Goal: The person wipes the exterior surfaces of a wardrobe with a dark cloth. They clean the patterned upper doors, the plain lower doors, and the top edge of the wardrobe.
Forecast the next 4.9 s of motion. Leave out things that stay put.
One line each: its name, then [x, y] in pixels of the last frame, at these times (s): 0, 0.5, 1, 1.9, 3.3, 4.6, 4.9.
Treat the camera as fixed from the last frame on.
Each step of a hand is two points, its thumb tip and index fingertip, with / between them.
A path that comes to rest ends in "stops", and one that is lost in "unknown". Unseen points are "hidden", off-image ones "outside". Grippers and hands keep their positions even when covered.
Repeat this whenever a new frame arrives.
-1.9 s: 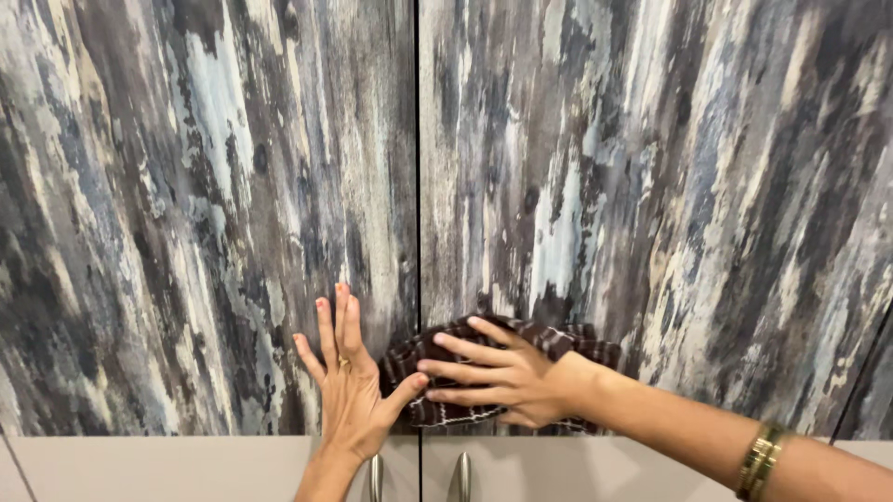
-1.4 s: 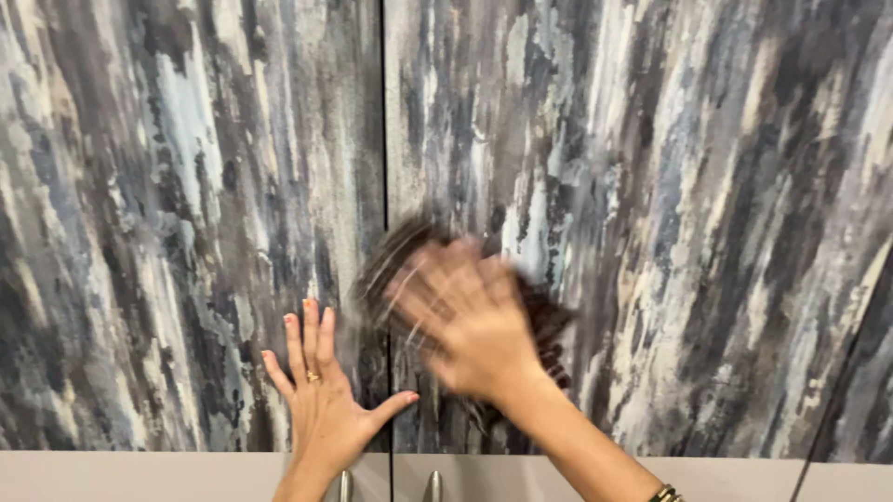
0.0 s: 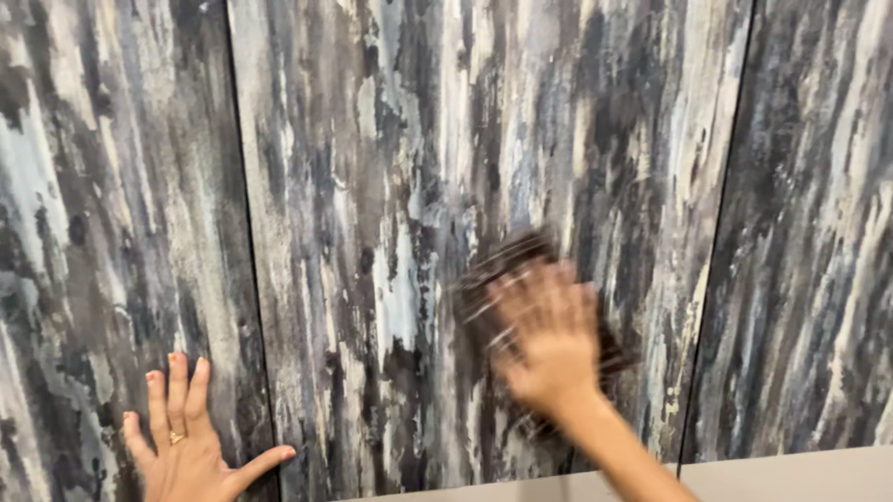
dark brown checked cloth: [541, 328] [537, 308] [673, 390] [586, 270] [418, 428] [458, 411] [370, 491]
left hand: [285, 449]/[196, 365] [399, 414]/[347, 316] [516, 466]/[507, 341] [520, 468]/[473, 342] [332, 488]/[212, 405] outside/[221, 420] [270, 485]/[225, 421]
right hand: [487, 341]/[503, 282] [496, 336]/[492, 272] [614, 383]/[653, 329] [527, 295]/[559, 237] [383, 458]/[360, 394] [424, 420]/[441, 387] outside/[321, 486]

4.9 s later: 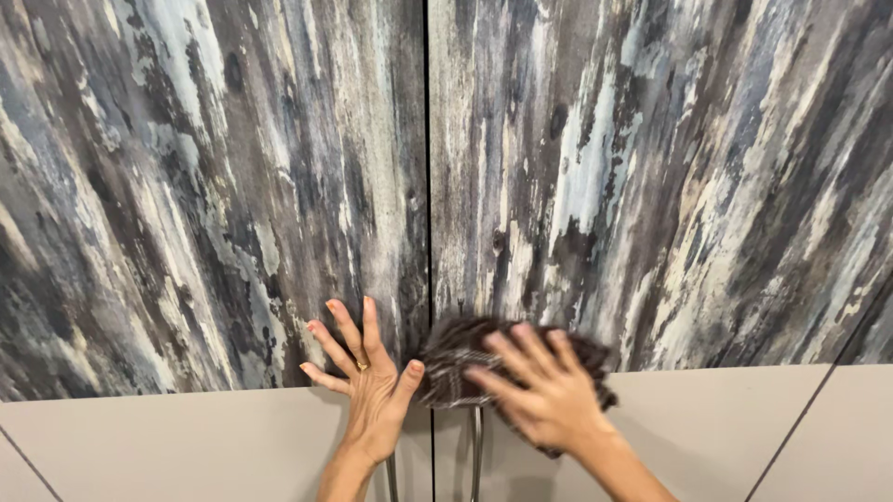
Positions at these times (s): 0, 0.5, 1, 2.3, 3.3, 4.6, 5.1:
dark brown checked cloth: [513, 374] [572, 362] [646, 338] [786, 391] [635, 416] [511, 492] outside
left hand: [422, 363]/[363, 304] [455, 373]/[356, 304] [522, 383]/[460, 301] [616, 444]/[604, 353] [495, 457]/[504, 434] [416, 471]/[415, 377] [410, 470]/[416, 380]
right hand: [494, 394]/[471, 366] [565, 379]/[550, 344] [632, 355]/[619, 317] [739, 388]/[793, 352] [605, 436]/[583, 411] [521, 498]/[520, 460] outside/[458, 486]

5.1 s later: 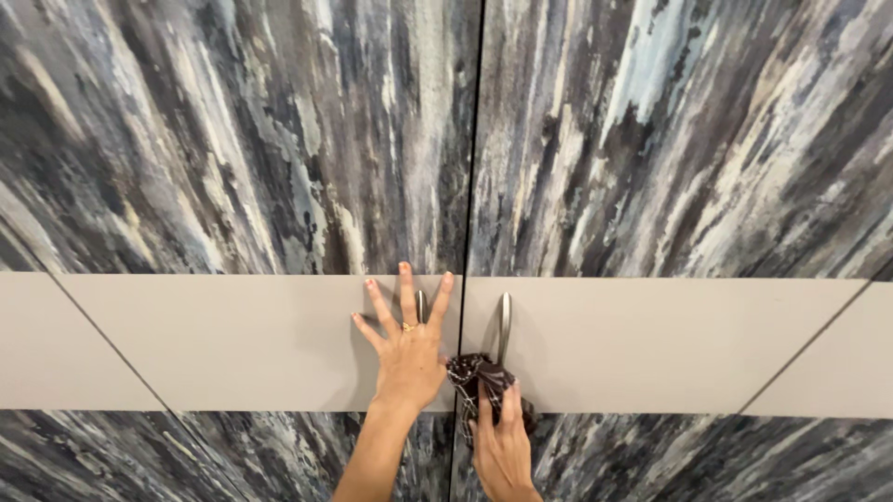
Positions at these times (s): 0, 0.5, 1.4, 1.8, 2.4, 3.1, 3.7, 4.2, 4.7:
dark brown checked cloth: [487, 393] [491, 368] [483, 390] [492, 384] [594, 330] [567, 364] [569, 404] [594, 360] [709, 309]
left hand: [438, 357]/[447, 277] [423, 355]/[447, 277] [436, 350]/[442, 275] [426, 359]/[443, 274] [436, 360]/[441, 274] [439, 362]/[435, 275] [449, 361]/[430, 277] [446, 363]/[428, 280] [512, 355]/[501, 281]
right hand: [469, 413]/[482, 374] [488, 400]/[487, 361] [459, 405]/[459, 355] [464, 394]/[463, 356] [560, 338]/[576, 306] [525, 376]/[505, 360] [551, 428]/[516, 419] [568, 375]/[537, 360] [649, 315]/[693, 276]

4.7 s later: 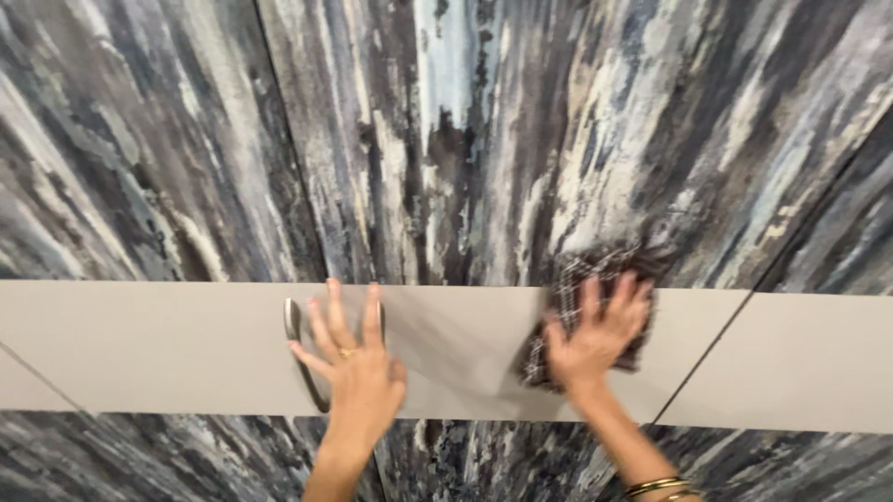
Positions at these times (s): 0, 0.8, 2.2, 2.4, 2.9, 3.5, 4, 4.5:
dark brown checked cloth: [593, 315] [648, 404] [712, 346] [636, 339] [580, 320] [477, 357] [453, 332] [453, 335]
left hand: [390, 361]/[369, 286] [491, 387]/[520, 324] [475, 393]/[500, 344] [486, 389]/[502, 343] [458, 397]/[487, 349] [366, 414]/[369, 353] [333, 412]/[326, 332] [347, 433]/[332, 347]
right hand: [542, 320]/[574, 282] [609, 412]/[650, 380] [656, 352]/[689, 313] [588, 347]/[602, 312] [521, 324]/[560, 290] [443, 375]/[414, 348] [415, 347]/[408, 307] [451, 329]/[421, 305]

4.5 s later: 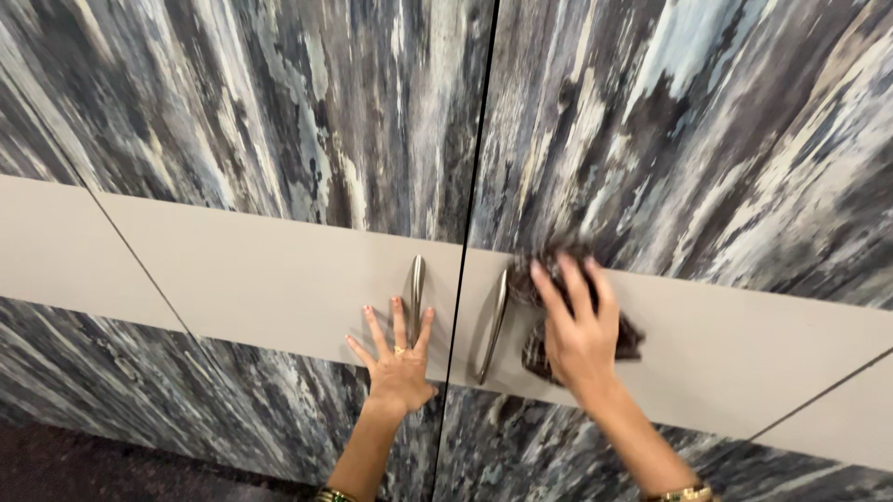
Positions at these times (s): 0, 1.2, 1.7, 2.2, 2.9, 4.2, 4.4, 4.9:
dark brown checked cloth: [569, 315] [607, 412] [713, 336] [827, 341] [839, 359] [804, 379] [706, 351] [751, 335]
left hand: [435, 394]/[428, 309] [440, 407]/[424, 314] [549, 392]/[553, 312] [582, 389]/[609, 319] [550, 396]/[578, 338] [523, 372]/[571, 347] [527, 382]/[564, 348] [499, 384]/[507, 321]
right hand: [563, 309]/[543, 279] [603, 409]/[548, 409] [662, 348]/[688, 310] [766, 345]/[802, 306] [771, 353]/[842, 327] [754, 372]/[824, 345] [654, 353]/[692, 318] [712, 317]/[781, 294]

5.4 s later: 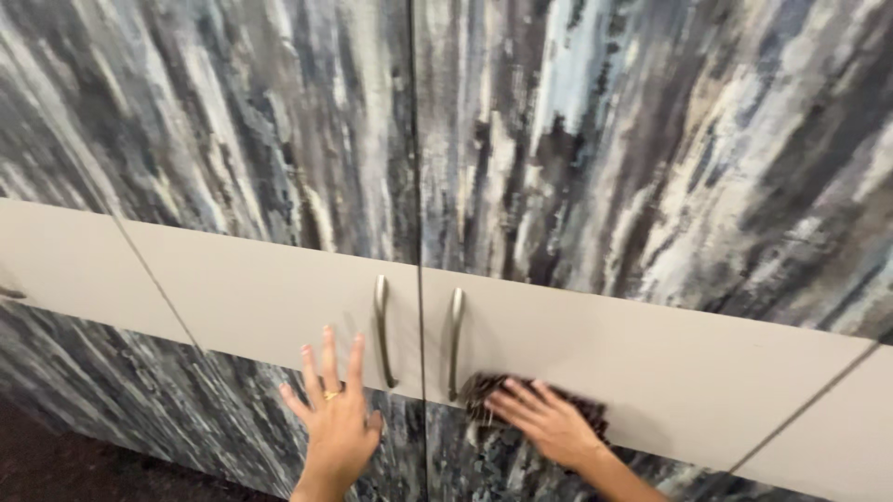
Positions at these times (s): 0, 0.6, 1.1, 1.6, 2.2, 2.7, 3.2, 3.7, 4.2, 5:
dark brown checked cloth: [537, 411] [511, 437] [467, 320] [534, 423] [628, 364] [664, 446] [503, 411] [525, 258] outside outside
left hand: [374, 418]/[357, 332] [364, 402]/[384, 328] [388, 396]/[364, 323] [394, 411]/[370, 338] [499, 423]/[464, 353] [490, 482]/[455, 408] outside/[347, 445] [330, 389]/[329, 342] [293, 112]/[306, 66] outside
right hand: [527, 427]/[484, 398] [498, 442]/[477, 407] [438, 317]/[449, 278] [533, 446]/[495, 415] [604, 393]/[596, 347] [624, 474]/[626, 427] [489, 428]/[469, 406] [513, 266]/[483, 241] [405, 63]/outside unknown

